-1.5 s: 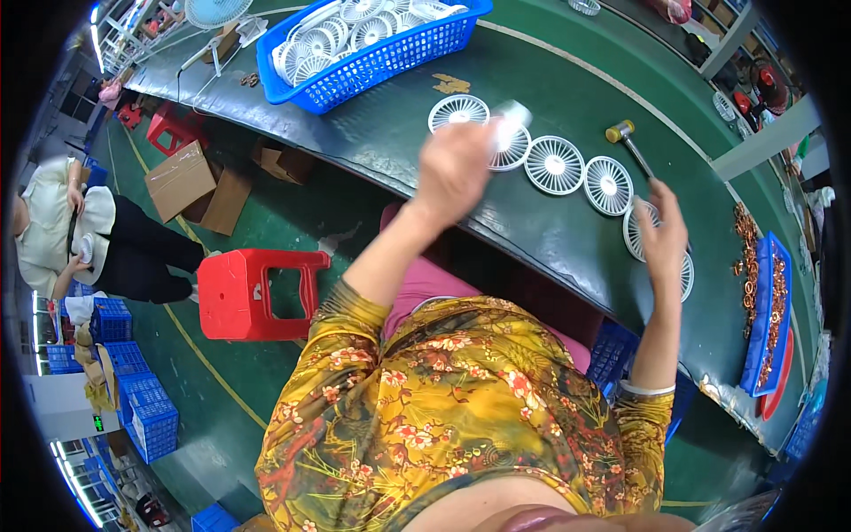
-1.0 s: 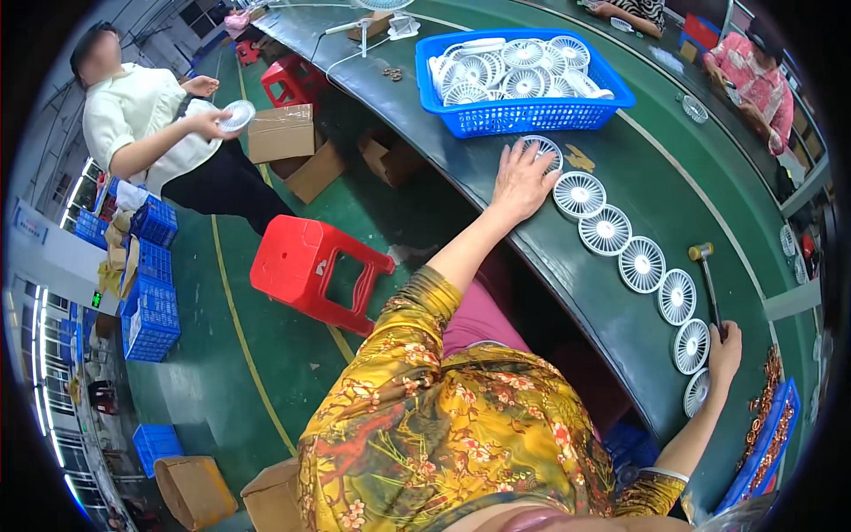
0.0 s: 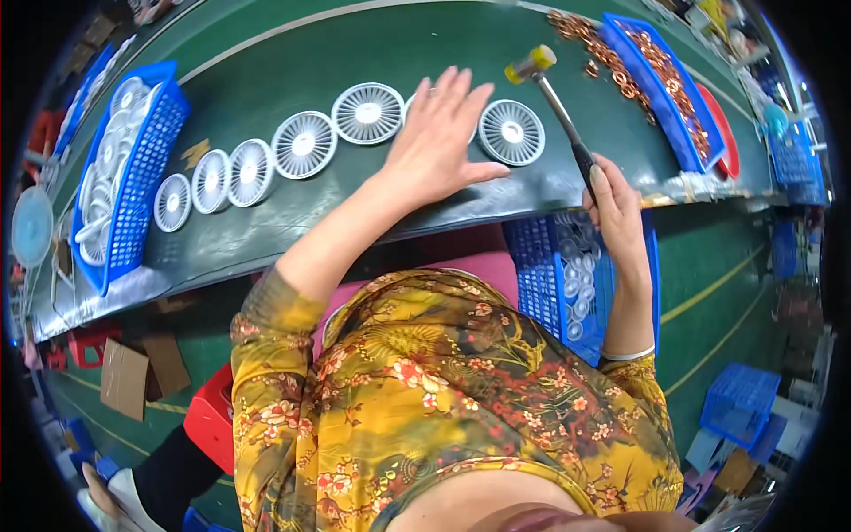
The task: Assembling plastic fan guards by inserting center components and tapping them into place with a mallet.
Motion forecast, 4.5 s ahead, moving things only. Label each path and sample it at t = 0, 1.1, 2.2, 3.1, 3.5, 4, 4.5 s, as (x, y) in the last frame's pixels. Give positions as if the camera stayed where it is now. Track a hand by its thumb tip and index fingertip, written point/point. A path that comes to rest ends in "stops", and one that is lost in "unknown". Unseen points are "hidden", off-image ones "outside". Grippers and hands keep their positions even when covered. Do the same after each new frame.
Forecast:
yellow-headed mallet: (561, 117) (539, 164) (505, 114) (361, 150) (325, 135) (293, 224) (245, 200)
white fan guard: (211, 181) (211, 181) (211, 181) (211, 181) (211, 181) (213, 195) (237, 194)
white fan guard: (249, 173) (249, 173) (249, 173) (249, 173) (253, 172) (257, 125) (257, 125)
white fan guard: (368, 113) (368, 113) (411, 118) stops
white fan guard: (436, 114) (449, 125) (485, 95) stops
left hand: (495, 164)/(481, 86) (444, 156)/(435, 64) (410, 148)/(387, 60) (294, 186)/(252, 100) (275, 190)/(226, 118) (234, 213)/(181, 152) (248, 210)/(189, 157)
right hand: (598, 168)/(586, 157) (581, 218)/(577, 189) (549, 171)/(543, 140) (430, 183)/(416, 150) (402, 173)/(388, 139) (370, 223)/(353, 195) (309, 201)/(302, 175)

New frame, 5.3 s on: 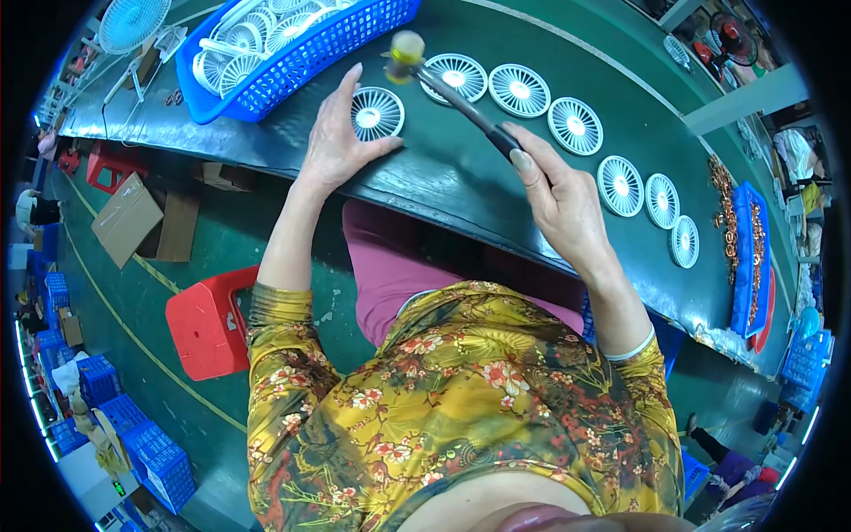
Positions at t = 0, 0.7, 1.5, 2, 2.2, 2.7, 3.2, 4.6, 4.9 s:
yellow-headed mallet: (465, 109) (642, 200) (584, 55) (631, 88) (638, 134) stops
white fan guard: (372, 116) (376, 111) (539, 39) outside outside outside hidden hidden hidden
white fan guard: (453, 78) (453, 78) (515, 7) outside outside outside hidden hidden hidden
white fan guard: (519, 90) (519, 90) (544, 3) outside outside outside hidden hidden hidden
white fan guard: (574, 126) (574, 126) (569, 28) outside outside outside hidden hidden hidden
white fan guard: (620, 185) (620, 185) (584, 57) (551, 9) (551, 9) (551, 9) hidden hidden hidden
white fan guard: (662, 201) (662, 201) (605, 44) (584, 21) (584, 21) (584, 21) hidden hidden hidden
white fan guard: (685, 242) (685, 238) (635, 71) (641, 48) stops
left hand: (395, 140)/(358, 69) (405, 140)/(373, 70) (549, 64)/(537, 17) (524, 22)/outside (505, 51)/(508, 22) (332, 33)/(322, 2) (231, 39)/(226, 24) (252, 33)/(235, 33) (228, 29)/(212, 31)
right hand: (518, 159)/(512, 132) (641, 243)/(656, 244) (595, 87)/(608, 83) (628, 112)/(641, 118) (674, 171)/(684, 171) (702, 228)/(704, 230) (667, 232)/(668, 231) (666, 222)/(667, 224) (664, 224)/(664, 225)

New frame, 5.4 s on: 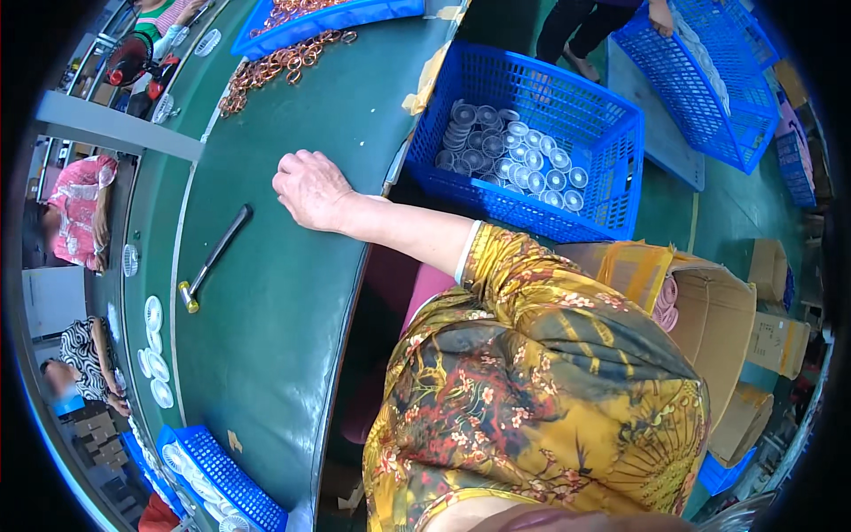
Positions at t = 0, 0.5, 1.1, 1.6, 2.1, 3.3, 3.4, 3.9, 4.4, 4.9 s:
white fan guard: hidden hidden (232, 504) (273, 370) (278, 372) (289, 376) (290, 376) (301, 362) (256, 317) (252, 324)
copper center ring: hidden hidden hidden (265, 323) (278, 371) (292, 378) (293, 378) hidden hidden hidden
left hand: outside outside (239, 511)/(229, 507) (264, 393)/(270, 379) (279, 383)/(272, 376) (280, 383)/(268, 372) (283, 383)/(270, 373) (307, 370)/(293, 372) (286, 317)/(262, 308) outside
right hand: (285, 198)/(287, 191) (291, 194)/(294, 190) (283, 196)/(286, 194) (280, 324)/(275, 322) (288, 374)/(286, 370) (284, 378)/(260, 360) (282, 373)/(257, 351) (303, 360)/(282, 338) (296, 81)/(304, 68) (291, 97)/(302, 87)

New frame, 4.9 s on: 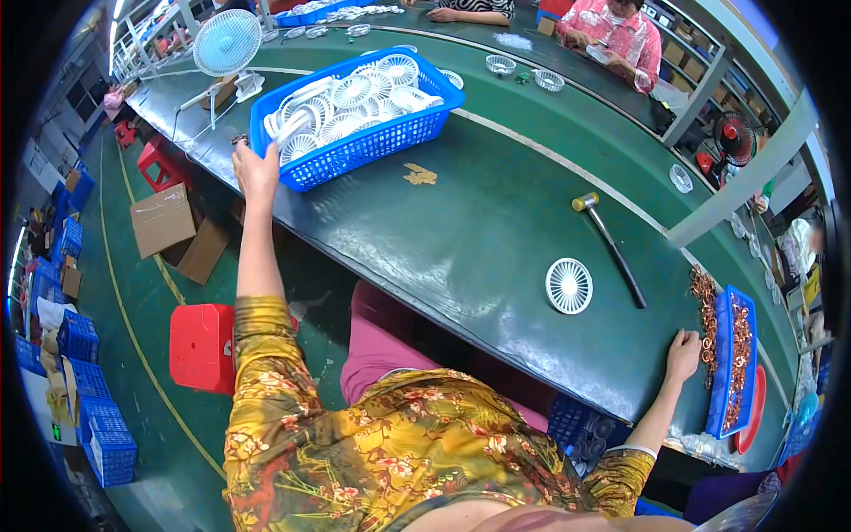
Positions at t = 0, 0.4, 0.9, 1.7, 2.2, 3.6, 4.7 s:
white fan guard: hidden hidden (418, 222) (513, 293) (535, 311) (533, 331) (529, 264)
white fan guard: hidden hidden (406, 195) (424, 205) stops
copper center ring: hidden hidden (632, 317) (551, 323) (537, 311) (520, 324) hidden
left hand: (274, 143)/(241, 140) (296, 127)/(281, 121) (414, 224)/(393, 186) (496, 265)/(494, 276) (531, 301)/(526, 286) (517, 310)/(518, 283) (518, 284)/(530, 263)
right hand: (683, 330)/(685, 339) (681, 327)/(685, 331) (623, 327)/(628, 324) (541, 337)/(552, 335) (532, 321)/(539, 320) (533, 334)/(561, 297) (697, 337)/(703, 345)

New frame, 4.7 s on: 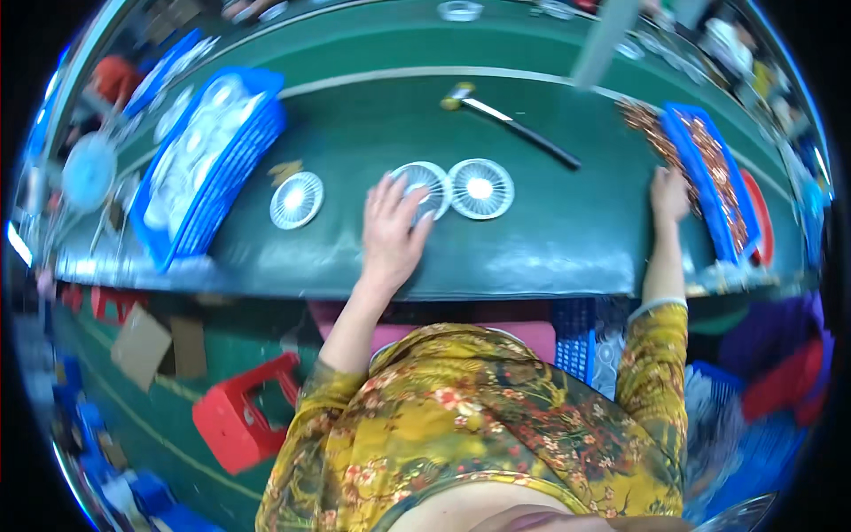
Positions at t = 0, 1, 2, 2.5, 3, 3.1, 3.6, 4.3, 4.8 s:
white fan guard: (296, 199) (402, 206) (444, 248) (312, 211) (353, 189) stops
white fan guard: hidden hidden hidden hidden hidden hidden (166, 196) (460, 225) (467, 223)
copper center ring: hidden (485, 229) (443, 251) (321, 210) hidden hidden hidden hidden hidden
copper center ring: hidden hidden hidden hidden hidden hidden (601, 182) (473, 226) (474, 224)
left hand: (424, 215)/(422, 189) (372, 198)/(377, 203) (428, 249)/(429, 213) (317, 211)/(295, 194) (267, 180)/(266, 167) (199, 182)/(193, 167) (171, 204)/(160, 205) (430, 216)/(441, 202) (449, 231)/(444, 209)
right hand: (658, 167)/(669, 172) (482, 240)/(491, 234) (450, 260)/(450, 239) (639, 158)/(654, 154) (674, 191)/(680, 196) (671, 189)/(677, 195) (600, 191)/(601, 191) (472, 243)/(479, 238) (477, 236)/(483, 231)

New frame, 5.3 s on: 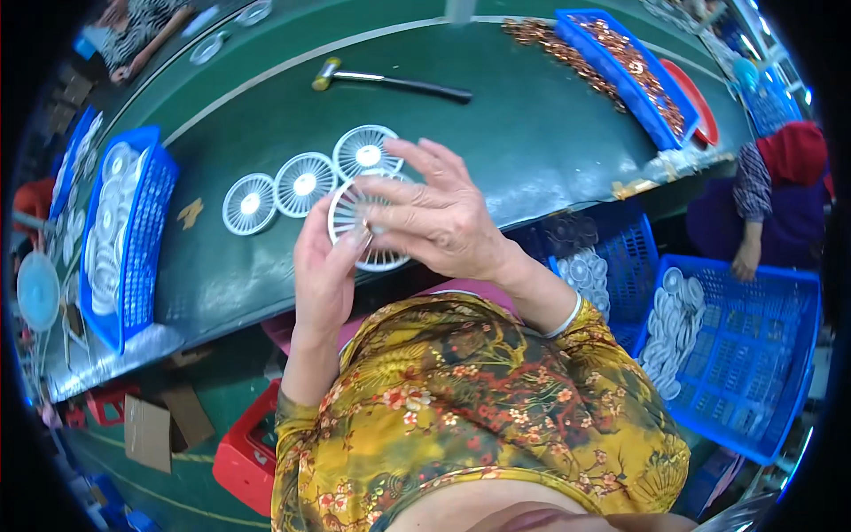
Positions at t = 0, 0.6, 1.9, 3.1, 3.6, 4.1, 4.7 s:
white fan guard: (371, 222) (484, 156) (466, 146) stops
white fan guard: hidden hidden (120, 241) (373, 195) (280, 202) (203, 221) (219, 215)
copper center ring: hidden hidden (497, 94) (379, 196) (292, 198) hidden hidden
left hand: (357, 228)/(349, 185) (477, 177)/(489, 145) (128, 245)/(119, 254) (353, 203)/(344, 169) (288, 201)/(256, 182) (210, 226)/(182, 216) (160, 198)/(137, 209)
right hand: (382, 237)/(368, 210) (567, 74)/(579, 68) (495, 111)/(498, 98) (380, 210)/(381, 180) (484, 116)/(481, 89) (548, 76)/(554, 81) (552, 97)/(563, 101)

